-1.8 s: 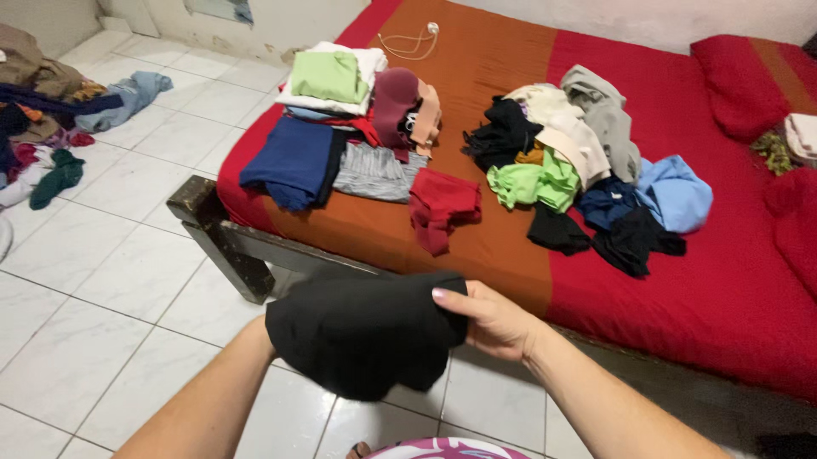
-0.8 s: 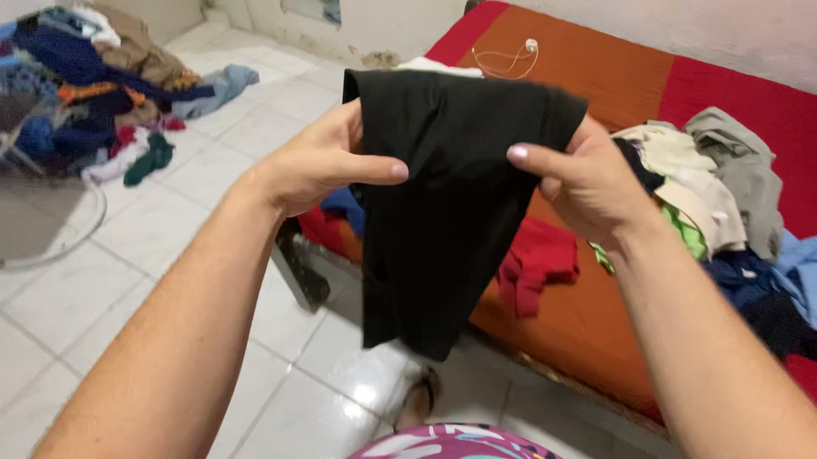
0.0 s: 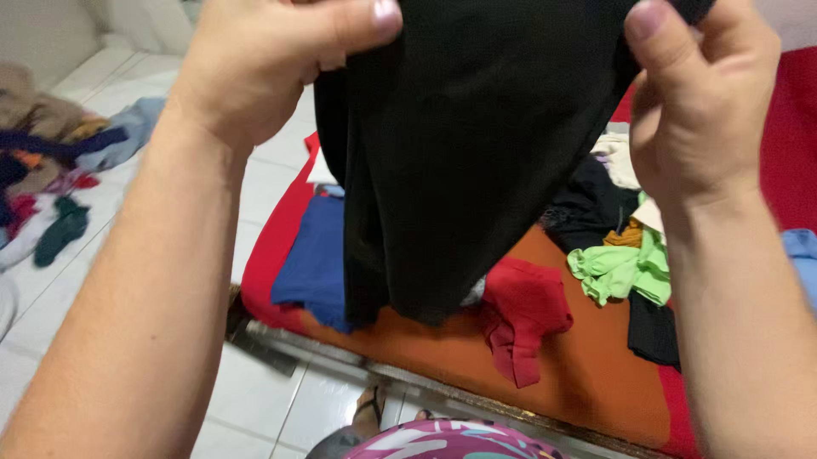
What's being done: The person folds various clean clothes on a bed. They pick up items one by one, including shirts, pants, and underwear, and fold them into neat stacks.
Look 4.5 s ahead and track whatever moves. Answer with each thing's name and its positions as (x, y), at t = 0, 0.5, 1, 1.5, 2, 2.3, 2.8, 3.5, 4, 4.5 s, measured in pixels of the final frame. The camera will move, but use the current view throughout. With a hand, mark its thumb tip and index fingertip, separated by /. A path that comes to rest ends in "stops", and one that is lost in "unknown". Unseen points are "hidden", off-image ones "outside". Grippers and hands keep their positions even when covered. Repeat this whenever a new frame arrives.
black pants: (466, 140) (439, 241) (427, 309) (432, 312) (439, 316) (433, 316) (389, 275) (350, 249) stops
left hand: (377, 29)/(367, 25) (407, 135)/(411, 132) (367, 278)/(371, 280) (412, 262)/(407, 265) (410, 270)/(415, 263) (396, 258)/(413, 252) (318, 208)/(337, 212) (287, 234)/(279, 218) (383, 266)/(395, 231) (563, 365)/(576, 325)
right hand: (630, 24)/(636, 13) (502, 152)/(504, 148) (457, 335)/(459, 345) (450, 319)/(471, 327) (448, 321)/(469, 324) (457, 300)/(464, 297) (404, 259)/(391, 251) (390, 250)/(394, 251) (445, 284)/(443, 281) (657, 404)/(645, 391)

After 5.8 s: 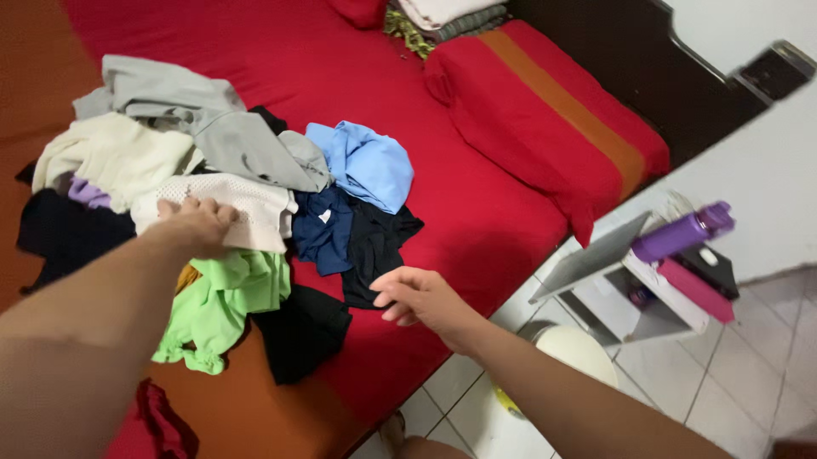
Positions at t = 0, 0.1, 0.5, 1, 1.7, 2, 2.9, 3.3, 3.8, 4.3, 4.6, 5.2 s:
white mesh waist band: (230, 210) (229, 211) (265, 225) (254, 228) (345, 311) (297, 310) (294, 331) (219, 302) (256, 312) (304, 319) (324, 336) (325, 355)
left hand: (234, 253)/(230, 215) (235, 244)/(226, 220) (266, 284)/(268, 275) (225, 247)/(233, 222) (346, 280)/(349, 272) (272, 287)/(267, 256) outside outside (27, 324)/(40, 325) (212, 231)/(218, 224) (257, 280)/(231, 259) (273, 296)/(248, 307)
right hand: (389, 286)/(378, 292) (388, 287)/(376, 292) (398, 271)/(385, 282) (430, 285)/(415, 292) (344, 262)/(325, 265) (272, 256)/(255, 264) (350, 170)/(334, 172) (371, 157)/(345, 150) (318, 185)/(287, 190) (259, 273)/(221, 243) (269, 284)/(240, 279) (283, 312)/(263, 308)

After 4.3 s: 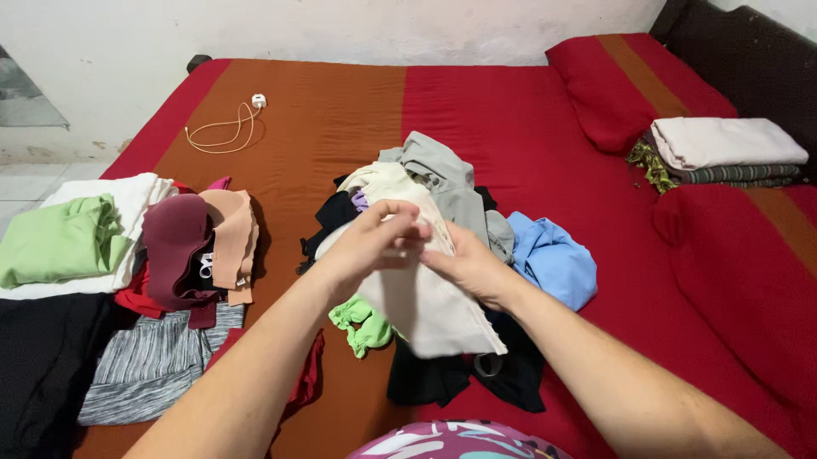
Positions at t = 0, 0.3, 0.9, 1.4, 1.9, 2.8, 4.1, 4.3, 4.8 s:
white mesh waist band: (428, 296) (433, 314) (427, 327) (371, 323) (301, 343) (323, 301) (289, 289) (250, 287) (169, 324)
left hand: (406, 217)/(412, 218) (415, 259)/(408, 240) (418, 274)/(401, 273) (336, 295)/(322, 296) (210, 340)/(218, 328) (270, 271)/(275, 259) (222, 356)/(207, 346) (196, 295)/(239, 314) (157, 311)/(185, 299)
right hand: (418, 256)/(408, 230) (420, 269)/(406, 258) (419, 292)/(409, 285) (401, 335)/(392, 327) (346, 300)/(330, 294) (330, 272)/(331, 261) (307, 260)/(307, 252) (264, 263)/(255, 250) (202, 317)/(213, 307)

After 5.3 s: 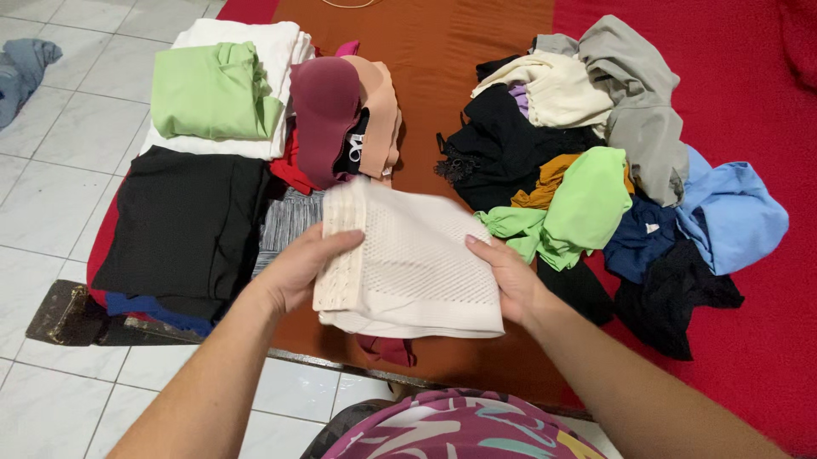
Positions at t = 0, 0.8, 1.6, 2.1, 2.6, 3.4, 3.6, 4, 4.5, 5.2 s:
white mesh waist band: (408, 264) (436, 251) (489, 326) (493, 332) stops
lime green ruffled garment: (574, 207) (574, 207) (574, 207) (574, 207) (594, 218) (692, 320) stops
mustard yellow ribbed top: (546, 181) (546, 181) (546, 181) (546, 181) (546, 181) (560, 204) (579, 203) (736, 277) (652, 221) (630, 172)
left hand: (355, 237)/(371, 227) (374, 260)/(369, 247) (439, 384)/(430, 395) (511, 361)/(515, 359) (555, 316)/(550, 315) (559, 248)/(556, 248) (559, 235)/(555, 233) (772, 206)/(766, 186) (642, 261)/(573, 233) (612, 120)/(622, 80)
right hand: (468, 241)/(448, 236) (493, 239)/(488, 225) (516, 335)/(503, 309) (581, 338)/(567, 327) (609, 224)/(600, 221) (612, 209)/(601, 211) (623, 191)/(616, 199) (787, 172)/(784, 190) outside outside

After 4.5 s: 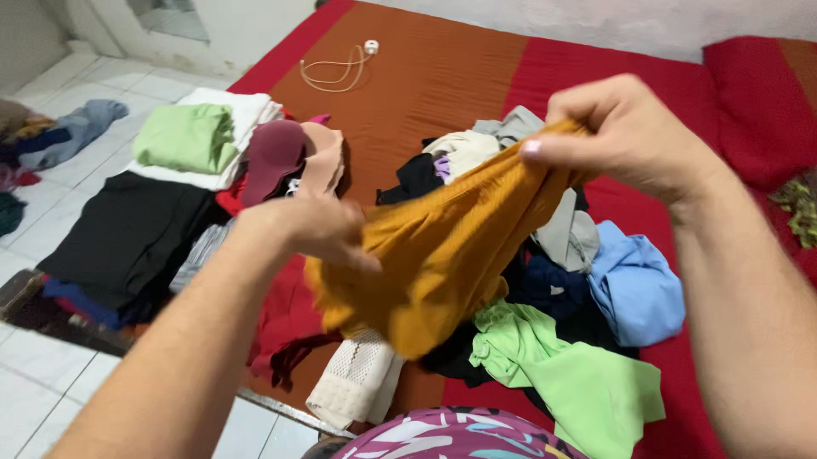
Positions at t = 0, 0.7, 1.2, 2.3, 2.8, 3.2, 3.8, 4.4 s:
mustard yellow ribbed top: (434, 249) (423, 208) (460, 106) (390, 286) (386, 289) (381, 242) (296, 230) (196, 226)
left hand: (380, 269)/(350, 248) (301, 147)/(298, 120) (206, 19)/(207, 16) (311, 270)/(311, 274) (317, 306)/(313, 307) (279, 183)/(285, 188) (140, 176)/(155, 170) (21, 213)/(38, 188)
right hand: (535, 152)/(546, 157) (579, 134)/(570, 95) (656, 81)/(658, 92) (485, 286)/(480, 296) (437, 335)/(445, 341) (484, 216)/(468, 220) (422, 169)/(424, 166) (339, 203)/(335, 184)

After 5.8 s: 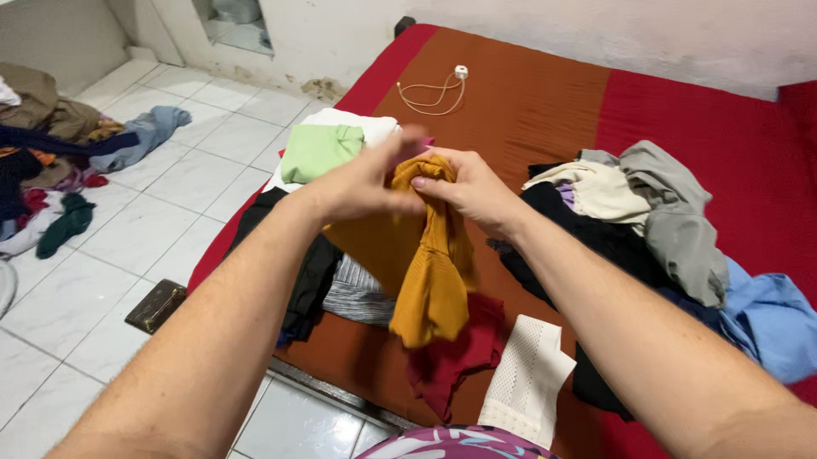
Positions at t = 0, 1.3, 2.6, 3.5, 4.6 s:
mustard yellow ribbed top: (408, 249) (330, 45) (334, 151) stops
black lace-trimmed garment: (574, 236) (574, 236) (574, 236) (561, 243) (534, 254)
left hand: (417, 204)/(425, 139) outside (348, 212)/(367, 205) (467, 277)/(481, 271) (467, 300)/(468, 302)
right hand: (417, 182)/(404, 167) outside (417, 257)/(414, 252) (540, 256)/(541, 245) (543, 279)/(572, 252)

